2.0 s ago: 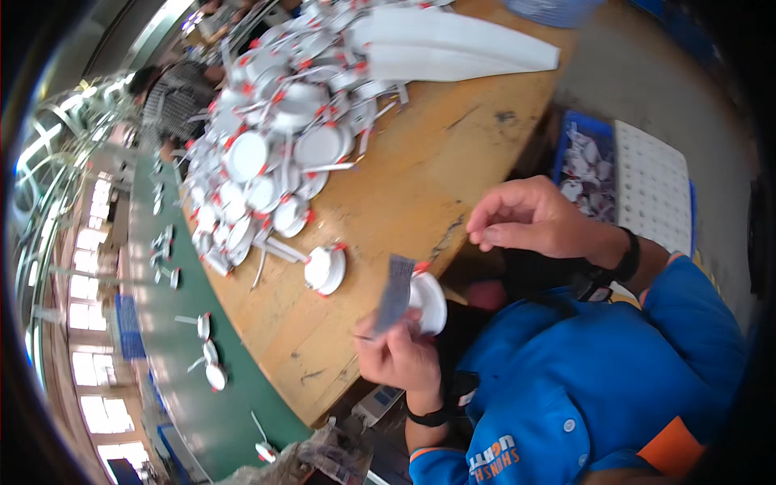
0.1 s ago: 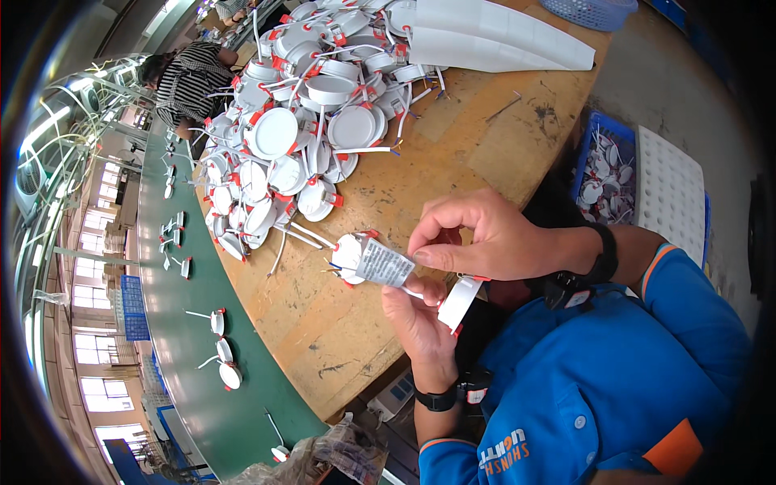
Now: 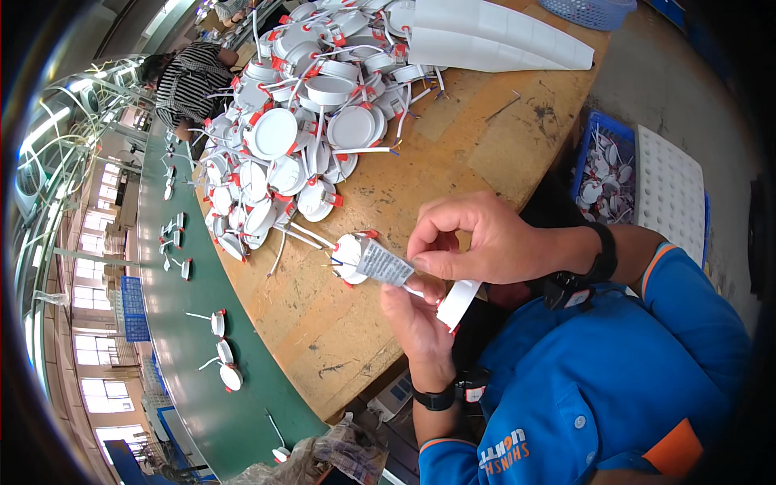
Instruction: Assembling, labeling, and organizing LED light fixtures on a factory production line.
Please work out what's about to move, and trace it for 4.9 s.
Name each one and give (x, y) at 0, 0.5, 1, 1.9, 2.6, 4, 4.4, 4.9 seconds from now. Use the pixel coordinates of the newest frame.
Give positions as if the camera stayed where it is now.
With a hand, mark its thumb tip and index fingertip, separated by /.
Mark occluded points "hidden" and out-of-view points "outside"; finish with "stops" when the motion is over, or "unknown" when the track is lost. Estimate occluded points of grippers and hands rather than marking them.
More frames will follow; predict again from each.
white LED downlight with red clips: (458, 304) (412, 275) (420, 290) (406, 235) stops
silver printed label: (384, 263) (351, 263) (348, 288) (355, 352) (350, 358) (363, 340) (370, 326) (375, 331)
left hand: (376, 283)/(407, 276) (355, 263)/(363, 250) (376, 321)/(362, 320) (389, 360)/(383, 359) (372, 369)/(373, 363) (376, 357)/(377, 363) (388, 347)/(382, 355) (401, 341)/(393, 346)
right hand: (424, 271)/(418, 269) (389, 270)/(383, 262) (390, 314)/(390, 307) (391, 362)/(391, 351) (384, 365)/(385, 356) (378, 327)/(380, 322) (393, 307)/(385, 303) (399, 333)/(391, 325)

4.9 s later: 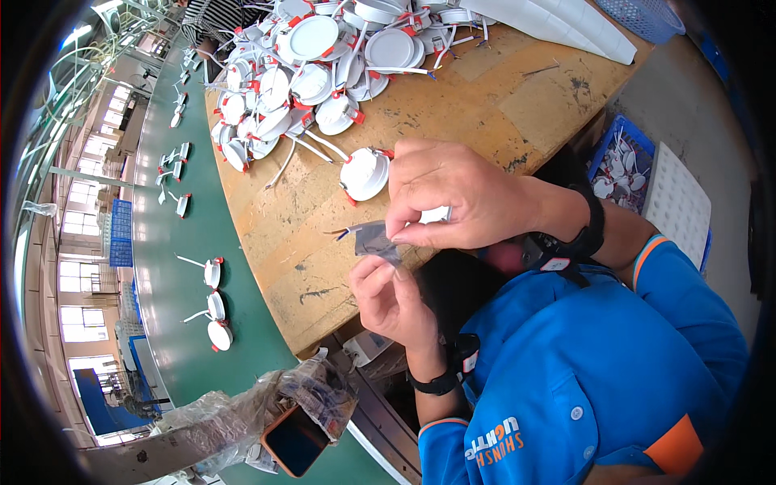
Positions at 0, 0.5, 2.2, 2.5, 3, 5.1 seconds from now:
silver printed label: (376, 241) (380, 245) (418, 174) (433, 166) (444, 175) hidden
left hand: (399, 265)/(391, 267) (401, 270)/(395, 267) (400, 233)/(398, 240) (413, 228)/(408, 232) (431, 221)/(428, 216) (254, 430)/(254, 432)
right hand: (406, 242)/(400, 227) (408, 253)/(405, 242) (429, 113)/(425, 109) (451, 110)/(441, 104) (498, 146)/(481, 107) unknown

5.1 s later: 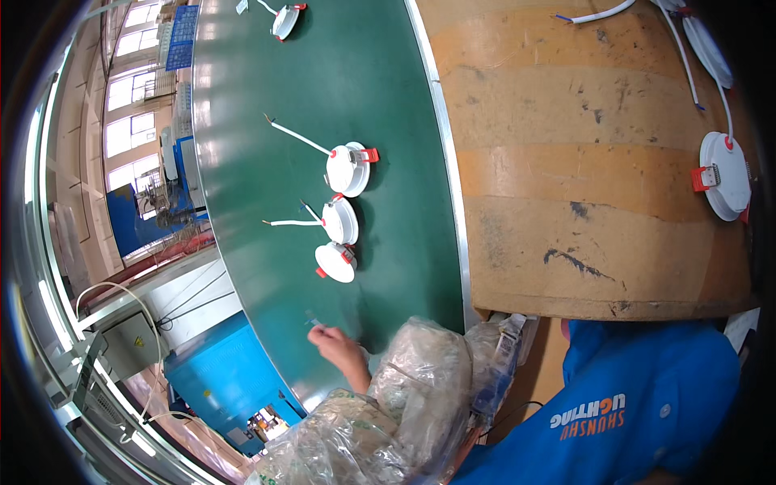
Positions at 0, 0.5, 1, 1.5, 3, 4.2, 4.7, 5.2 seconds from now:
white LED downlight with red clips: (336, 262) (333, 267) (324, 287) (372, 258) hidden hidden hidden hidden
white LED downlight with red clips: (341, 221) (330, 225) (290, 274) (326, 228) hidden hidden hidden hidden
white LED downlight with red clips: (349, 170) (349, 170) (349, 170) (362, 186) hidden hidden hidden hidden
white LED downlight with red clips: (286, 22) (286, 22) (286, 22) (286, 22) (286, 22) (286, 22) (286, 22) (280, 55)
left hand: (324, 325)/(322, 325) (313, 203)/(323, 223) (283, 200)/(292, 202) (311, 159)/(322, 175) unknown

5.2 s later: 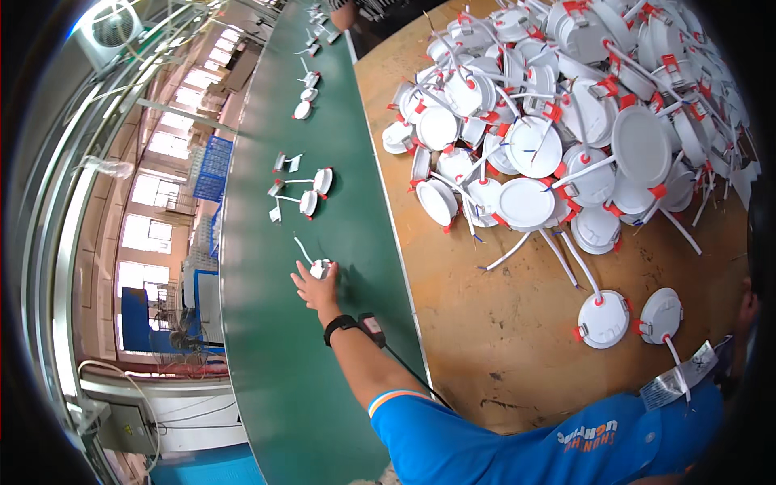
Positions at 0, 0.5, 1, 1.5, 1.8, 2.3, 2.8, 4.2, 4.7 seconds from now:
white LED downlight with red clips: (661, 315) (661, 315) (661, 315) (661, 315) (661, 315) (656, 319) (648, 350) (648, 436) (649, 436)
silver printed label: (679, 377) (679, 377) (679, 377) (679, 377) (679, 377) (682, 353) (707, 326) (671, 403) (671, 399)
white LED downlight with red clips: (320, 269) (393, 216) (617, 63) hidden hidden hidden hidden hidden hidden
left hand: (337, 264)/(301, 262) (346, 246)/(333, 256) (615, 85)/(577, 28) (633, 270)/(610, 219) (617, 346)/(623, 325) (648, 318)/(655, 311) (654, 334)/(652, 321) (650, 404)/(656, 401) (651, 403)/(656, 399)
right hand: (736, 296)/(736, 293) (737, 292)/(736, 290) (737, 311)/(735, 310) (722, 339)/(721, 336) (698, 337)/(695, 332) (668, 325)/(672, 295) (663, 355)/(666, 322) (676, 388)/(676, 374) (671, 391)/(671, 381)

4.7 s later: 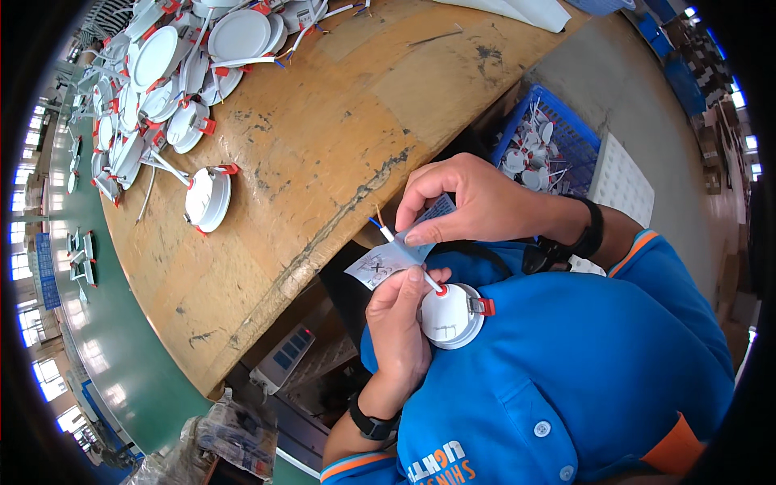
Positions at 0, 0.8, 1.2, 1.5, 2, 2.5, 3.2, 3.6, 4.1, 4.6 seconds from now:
silver printed label: (398, 249) (395, 240) (385, 323) (420, 291) (406, 263) (402, 261) (400, 265) (399, 264) (418, 265) (441, 269)
left hand: (412, 273)/(426, 266) (415, 267)/(425, 268) (417, 271)/(421, 263) (424, 279)/(417, 259) (427, 283)/(430, 267) (410, 273)/(423, 265) (408, 272)/(423, 266) (407, 275)/(422, 269) (413, 283)/(427, 277) (410, 283)/(425, 283)
right hand: (417, 242)/(412, 230) (430, 263)/(427, 255) (437, 322)/(435, 314) (426, 280)/(420, 274) (419, 252)/(416, 243) (416, 250)/(415, 242) (416, 248)/(415, 241) (415, 249)/(414, 241) (429, 213)/(413, 191) (422, 256)/(401, 251)

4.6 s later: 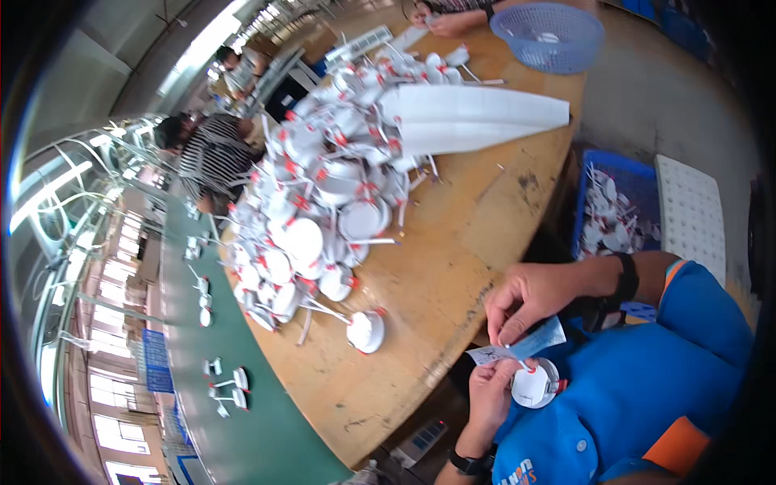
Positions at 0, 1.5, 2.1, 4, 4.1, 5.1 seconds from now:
white LED downlight with red clips: (535, 382) (510, 377) (500, 378) stops
silver printed label: (518, 347) (464, 331) (452, 344) (453, 352) (453, 352) (462, 349)
left hand: (509, 361)/(520, 359) (479, 355)/(473, 342) (470, 366)/(470, 357) (468, 374)/(468, 364) (466, 375)/(468, 365) (472, 370)/(474, 367)
right hand: (504, 342)/(493, 342) (495, 362)/(501, 343) (486, 351)/(490, 342) (472, 347)/(476, 347) (471, 347)/(476, 347) (499, 347)/(495, 342)

